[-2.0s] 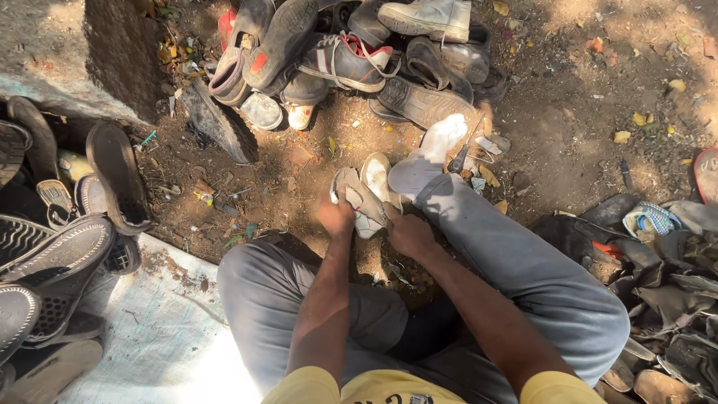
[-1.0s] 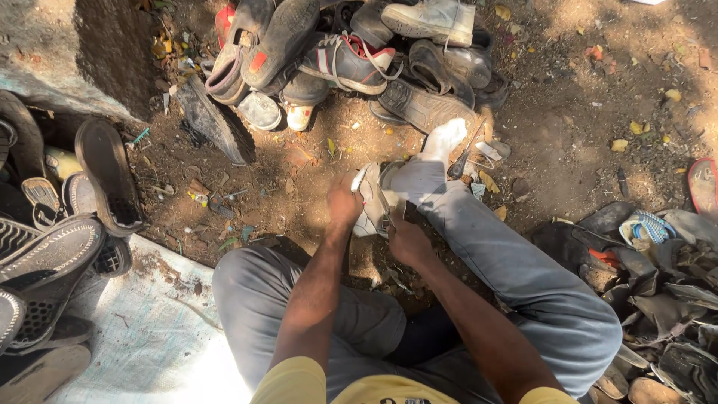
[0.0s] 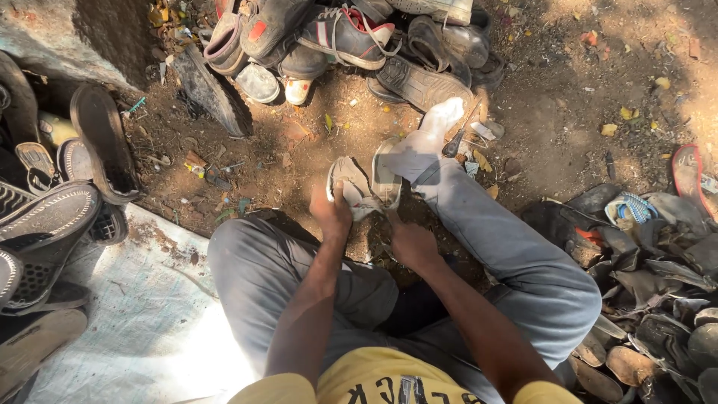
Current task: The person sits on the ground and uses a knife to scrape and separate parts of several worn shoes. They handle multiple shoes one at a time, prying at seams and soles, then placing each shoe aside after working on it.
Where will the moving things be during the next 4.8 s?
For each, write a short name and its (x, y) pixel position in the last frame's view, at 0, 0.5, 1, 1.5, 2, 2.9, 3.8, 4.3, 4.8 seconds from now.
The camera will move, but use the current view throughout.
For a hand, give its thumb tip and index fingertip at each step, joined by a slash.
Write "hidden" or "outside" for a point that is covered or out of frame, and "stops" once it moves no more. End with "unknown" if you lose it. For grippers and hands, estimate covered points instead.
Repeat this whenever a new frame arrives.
knife: (387, 211) (419, 269) (383, 217) (404, 230) (429, 207) (413, 195) (403, 202) (404, 206) (411, 201)
worn white shoe: (357, 189) (342, 206) (335, 216) (362, 177) hidden hidden hidden hidden hidden
dusty grey shoe: (303, 63) (303, 63) (303, 63) (303, 63) (303, 63) (303, 63) (310, 25) (339, 131) (358, 163)
left hand: (340, 182)/(337, 179) (327, 209)/(323, 195) (316, 218)/(306, 207) (360, 183)/(352, 174) (395, 177)/(376, 176) (205, 156)/(194, 153) (316, 58)/(307, 41) (351, 190)/(349, 175) (324, 162)/(316, 160)
right hand: (395, 236)/(395, 211) (419, 279)/(416, 250) (401, 246)/(395, 216) (405, 244)/(410, 221) (425, 228)/(430, 209) (415, 219)/(417, 199) (403, 224)/(411, 210) (402, 223)/(409, 207) (409, 223)/(416, 206)

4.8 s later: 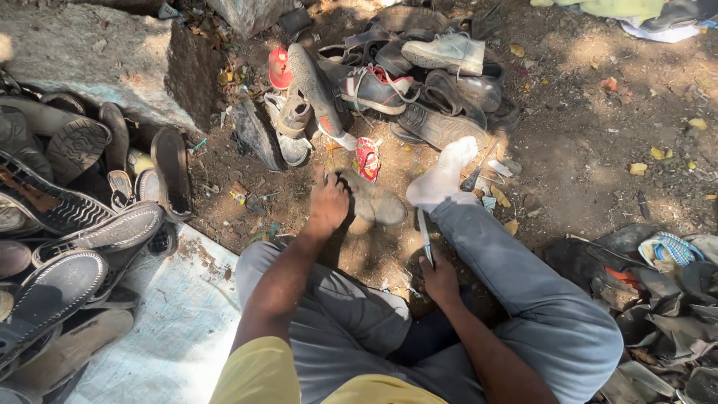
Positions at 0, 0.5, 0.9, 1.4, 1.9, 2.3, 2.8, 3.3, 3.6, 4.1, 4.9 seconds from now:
knife: (425, 238) (406, 234) (400, 236) (382, 209) (382, 217) (391, 232) (389, 229) (383, 233) (377, 248) (370, 262) (392, 247)
dusty grey shoe: (368, 200) (371, 199) (376, 193) (376, 189) (377, 196) (379, 195) (375, 193) (375, 196) (376, 195) (380, 196) (390, 202)
left hand: (344, 200)/(338, 198) (370, 222)/(365, 220) (373, 214)/(371, 213) (374, 217)/(373, 224) (384, 239)/(365, 231) (375, 226)/(370, 227) (374, 216)/(370, 216) (375, 218)/(376, 212) (375, 216)/(375, 212) (378, 214)/(383, 212) (392, 219)/(393, 219)
right hand: (423, 259)/(430, 243) (405, 261)/(412, 240) (402, 260)/(410, 244) (388, 223)/(384, 206) (396, 244)/(395, 223) (400, 260)/(404, 245) (398, 253)/(399, 241) (382, 244)/(386, 242) (376, 260)/(378, 253) (365, 279)/(367, 280) (388, 252)/(389, 249)

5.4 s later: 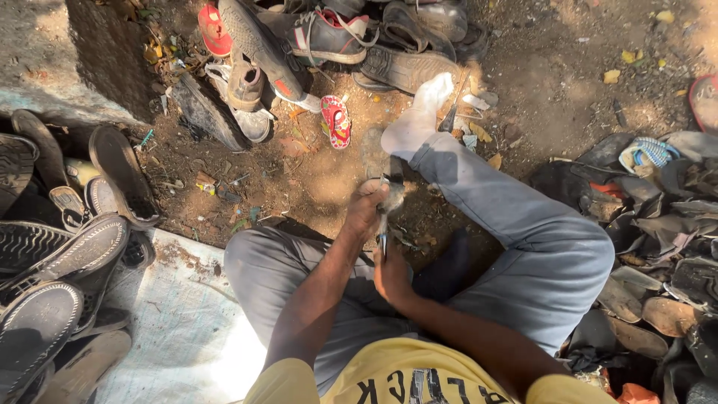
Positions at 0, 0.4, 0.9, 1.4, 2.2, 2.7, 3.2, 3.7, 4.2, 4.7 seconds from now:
knife: (383, 238) (381, 243) (385, 221) (400, 205) (379, 196) (366, 199) (379, 197) (376, 195) (375, 200) (368, 218)
dusty grey shoe: (380, 180) (387, 177) (399, 190) (346, 192) (345, 184) (344, 181) (353, 176) (345, 184) (342, 190) (340, 183)
left hand: (387, 185)/(386, 180) (394, 182)/(395, 180) (385, 196)/(396, 184) (363, 200)/(365, 192) (364, 172)/(363, 167) (356, 166)/(356, 166) (364, 153)/(364, 152) (364, 178)/(347, 168) (348, 174)/(346, 176) (338, 170)/(338, 173)
right hand: (376, 245)/(379, 241) (379, 241)/(376, 232) (380, 227)/(379, 228) (399, 216)/(400, 210) (385, 209)/(388, 197) (368, 211)/(373, 203) (381, 213)/(384, 202) (380, 206)/(380, 192) (382, 211)/(383, 204) (368, 226)/(370, 226)

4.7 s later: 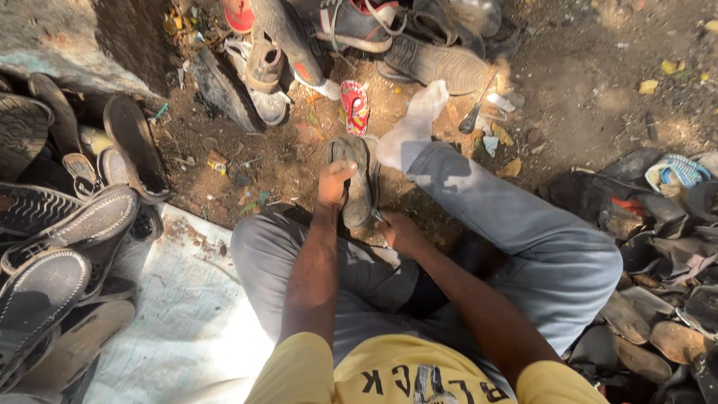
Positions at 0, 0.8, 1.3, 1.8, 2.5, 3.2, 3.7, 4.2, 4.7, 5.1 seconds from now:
knife: (378, 218) (413, 252) (407, 219) (383, 222) (378, 213) (363, 160) (359, 166) (371, 187) (389, 210) (394, 200)
dusty grey shoe: (352, 180) (368, 166) (368, 145) (360, 148) (330, 162) (330, 165) (323, 167) (322, 179) (312, 191) (348, 186)
left hand: (352, 167)/(352, 169) (387, 194)/(362, 169) (395, 166)/(371, 153) (380, 159)/(370, 156) (322, 165)/(317, 178) (345, 153)/(340, 147) (346, 164)/(341, 157) (348, 178)/(337, 154) (319, 162)/(316, 163) (370, 176)/(354, 170)
right hand: (377, 226)/(379, 226) (416, 268)/(420, 252) (408, 235)/(407, 227) (381, 239)/(390, 233) (378, 238)/(388, 220) (365, 166)/(366, 149) (367, 177)/(364, 161) (377, 199)/(376, 181) (405, 239)/(406, 217) (399, 215)/(406, 221)

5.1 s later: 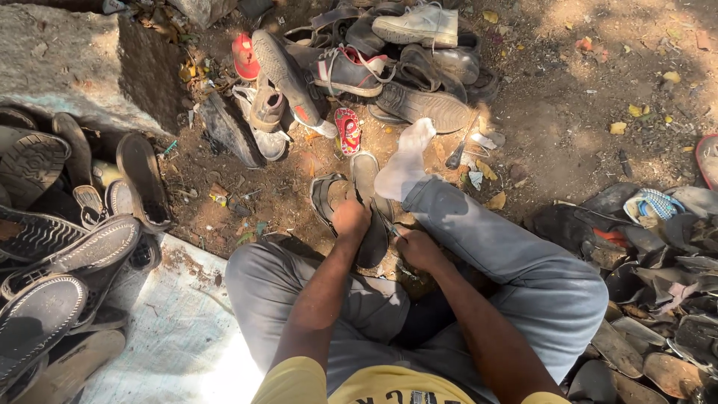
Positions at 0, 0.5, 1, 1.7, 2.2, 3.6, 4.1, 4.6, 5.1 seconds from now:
knife: (392, 227) (396, 222) (403, 229) (406, 214) (402, 221) (386, 207) (381, 208) (380, 207) (386, 214)
dusty grey shoe: (348, 213) (353, 217) (390, 130) hidden hidden hidden hidden hidden hidden
dark grey shoe sole: (367, 185) (367, 185) (367, 185) (374, 190) (150, 183) hidden hidden hidden hidden
small red patterned flip-flop: (348, 130) (348, 130) (348, 130) (348, 130) (348, 130) (327, 128) hidden hidden hidden
small white sole: (325, 129) (325, 129) (325, 129) (325, 129) (325, 129) (291, 161) hidden hidden hidden
brown strapped shoe: (267, 107) (267, 107) (267, 107) (267, 107) (267, 107) (267, 107) (268, 98) (287, 148) (310, 174)
left hand: (369, 204)/(354, 198) (365, 198)/(349, 195) (393, 121)/(379, 124) (374, 212)/(361, 221) (189, 221)/(200, 216) (327, 145)/(323, 132) (278, 125)/(253, 103) (285, 183)/(279, 172) (314, 205)/(308, 195)
right hand: (397, 241)/(404, 247) (398, 234)/(400, 226) (410, 240)/(408, 223) (418, 239)/(417, 225) (412, 241)/(412, 225) (394, 232)/(395, 212) (388, 232)/(390, 210) (386, 232)/(389, 212) (391, 232)/(392, 223)

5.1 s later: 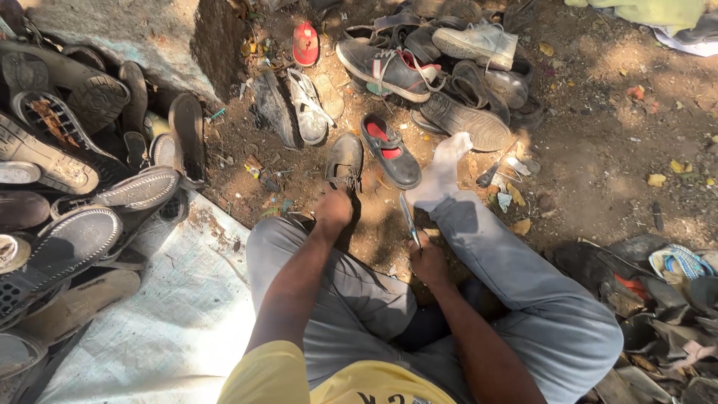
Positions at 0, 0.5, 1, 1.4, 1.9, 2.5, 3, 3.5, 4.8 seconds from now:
knife: (411, 221) (373, 178) (405, 222) (412, 222) (394, 199) (403, 215) (401, 207) (402, 212) (389, 210)
brown strapped shoe: (343, 168) (350, 189) (363, 181) (376, 190) (374, 191) (378, 190) (372, 193) (376, 196) (381, 188)
left hand: (343, 198)/(338, 187) (344, 212)/(340, 201) (369, 201)/(369, 198) (379, 208)/(379, 204) (373, 210)/(372, 198) (379, 216)/(376, 209) (377, 211)/(381, 201) (373, 212)/(381, 201) (379, 200)/(381, 191)
right hand: (412, 240)/(415, 231) (374, 195)/(380, 188) (408, 240)/(411, 231) (410, 236)/(420, 221) (395, 211)/(401, 198) (404, 234)/(411, 216) (405, 221)/(409, 206) (408, 237)/(410, 225) (390, 225)/(386, 228)

